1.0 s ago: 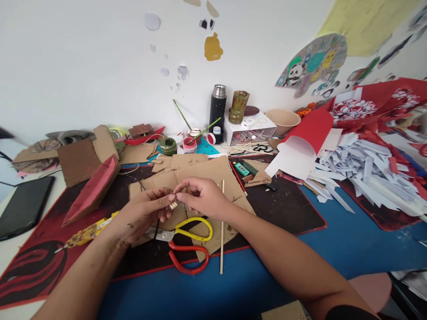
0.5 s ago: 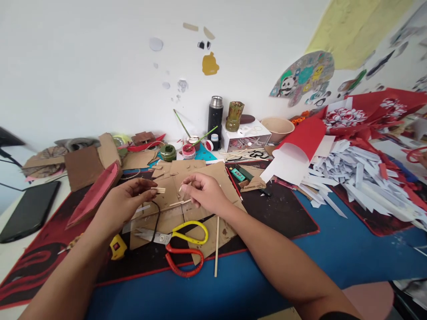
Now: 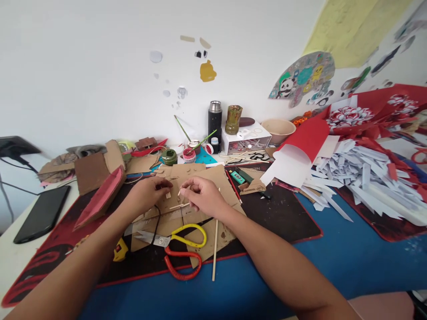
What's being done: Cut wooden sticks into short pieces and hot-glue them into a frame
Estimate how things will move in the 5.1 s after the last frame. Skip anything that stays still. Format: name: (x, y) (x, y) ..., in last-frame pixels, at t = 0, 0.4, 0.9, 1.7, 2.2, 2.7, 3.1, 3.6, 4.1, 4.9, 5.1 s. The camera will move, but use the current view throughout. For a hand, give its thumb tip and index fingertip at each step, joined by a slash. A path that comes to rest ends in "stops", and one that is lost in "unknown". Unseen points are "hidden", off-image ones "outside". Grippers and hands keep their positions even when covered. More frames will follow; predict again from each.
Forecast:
single short wooden stick piece: (179, 193) (180, 193) (180, 195) (178, 196) (178, 197) (178, 197) (178, 197) (178, 197) (171, 202) (123, 249) (111, 261)
left hand: (170, 188)/(173, 189) (169, 191)/(166, 187) (171, 197)/(170, 191) (170, 186)/(168, 187) (170, 186)/(168, 188) (170, 193)/(166, 190) (169, 194)/(168, 190) (166, 186)/(167, 190) (168, 202)/(171, 206) unknown
right hand: (181, 191)/(182, 190) (181, 191)/(182, 190) (180, 191)/(180, 192) (180, 193)/(180, 194) (179, 194)/(180, 194) (179, 194)/(180, 194) (178, 195)/(179, 196) (178, 194)/(179, 195) (171, 202)/(172, 201) (122, 241)/(125, 242) (93, 258)/(114, 256)

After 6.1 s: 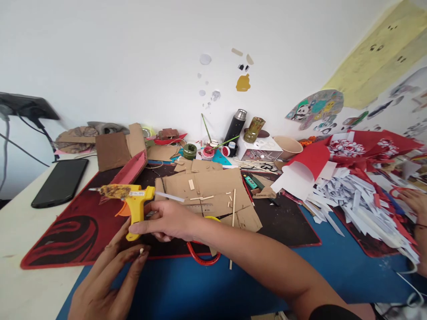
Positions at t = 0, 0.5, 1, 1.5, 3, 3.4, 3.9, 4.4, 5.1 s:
yellow hot glue gun: (133, 197) (174, 193) (199, 183) (219, 171) (210, 178) stops
single short wooden stick piece: (141, 251) (178, 251) (184, 262) (188, 172) (178, 178) stops
left hand: (141, 260)/(144, 250) (172, 251)/(184, 245) (181, 254)/(192, 243) (194, 174)/(189, 180) (179, 178)/(177, 179) stops
right hand: (116, 237)/(136, 226) (161, 211)/(162, 215) (202, 179)/(194, 191) (223, 170)/(214, 186) (200, 181)/(206, 195) stops

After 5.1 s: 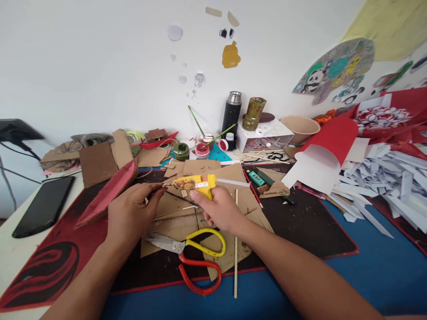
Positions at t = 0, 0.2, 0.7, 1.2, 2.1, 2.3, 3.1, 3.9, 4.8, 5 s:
yellow hot glue gun: (197, 186) (197, 186) (197, 186) (197, 186) (197, 186) (198, 186) (205, 177) (202, 177) (202, 182) (199, 185)
single short wooden stick piece: (164, 187) (164, 187) (164, 187) (165, 187) (165, 188) (165, 188) (186, 206) (210, 230) (164, 185) (164, 185)
left hand: (162, 187)/(163, 188) (162, 187)/(162, 187) (163, 187)/(162, 188) (163, 187)/(162, 188) (163, 188)/(163, 189) (163, 188)/(163, 189) (183, 209)/(187, 212) (204, 228)/(210, 236) (164, 187)/(165, 187) (163, 187)/(164, 187)
right hand: (187, 192)/(200, 206) (188, 193)/(200, 207) (188, 192)/(200, 207) (187, 192)/(200, 207) (186, 192)/(199, 206) (185, 192)/(200, 207) (207, 171)/(201, 189) (205, 170)/(192, 190) (191, 186)/(201, 201) (189, 189)/(201, 206)

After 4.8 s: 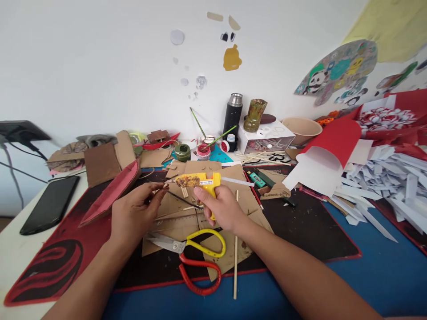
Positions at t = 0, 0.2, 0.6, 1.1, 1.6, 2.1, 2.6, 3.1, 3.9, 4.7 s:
right hand: (191, 186)/(201, 202) (189, 190)/(201, 207) (189, 192)/(203, 211) (189, 191)/(203, 208) (188, 191)/(203, 208) (187, 191)/(203, 209) (187, 191)/(204, 209) (188, 190)/(205, 208) (188, 190)/(203, 205) (195, 182)/(202, 197)

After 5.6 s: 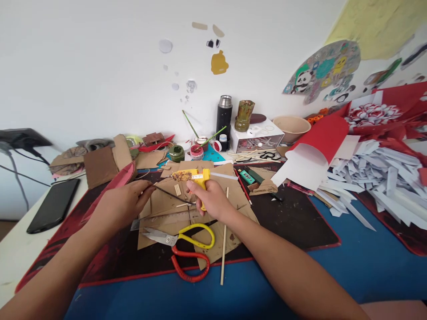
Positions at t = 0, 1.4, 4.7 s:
left hand: (152, 187)/(150, 193) (175, 179)/(165, 188) (174, 184)/(161, 191)

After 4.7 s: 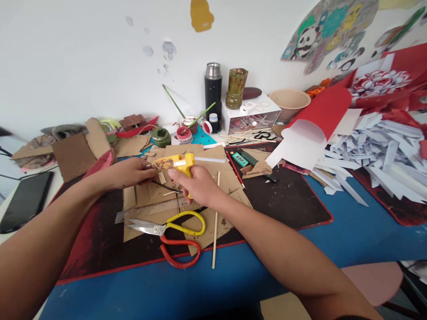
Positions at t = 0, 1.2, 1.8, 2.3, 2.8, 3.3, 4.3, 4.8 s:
yellow hot glue gun: (177, 164) (179, 162) (182, 162) (184, 159) (190, 154) (198, 145) (185, 126) (190, 133)
left hand: (160, 171)/(146, 180) (152, 168)/(138, 178) (129, 172)/(130, 178) (126, 175)/(129, 181) (144, 184)/(146, 187) (169, 193)/(171, 195) (205, 191)/(206, 187) (207, 194)/(208, 190)
right hand: (166, 170)/(176, 184) (167, 169)/(177, 182) (167, 168)/(178, 182) (170, 163)/(178, 176) (180, 150)/(181, 166) (190, 139)/(190, 156) (173, 119)/(174, 144) (177, 124)/(177, 147)

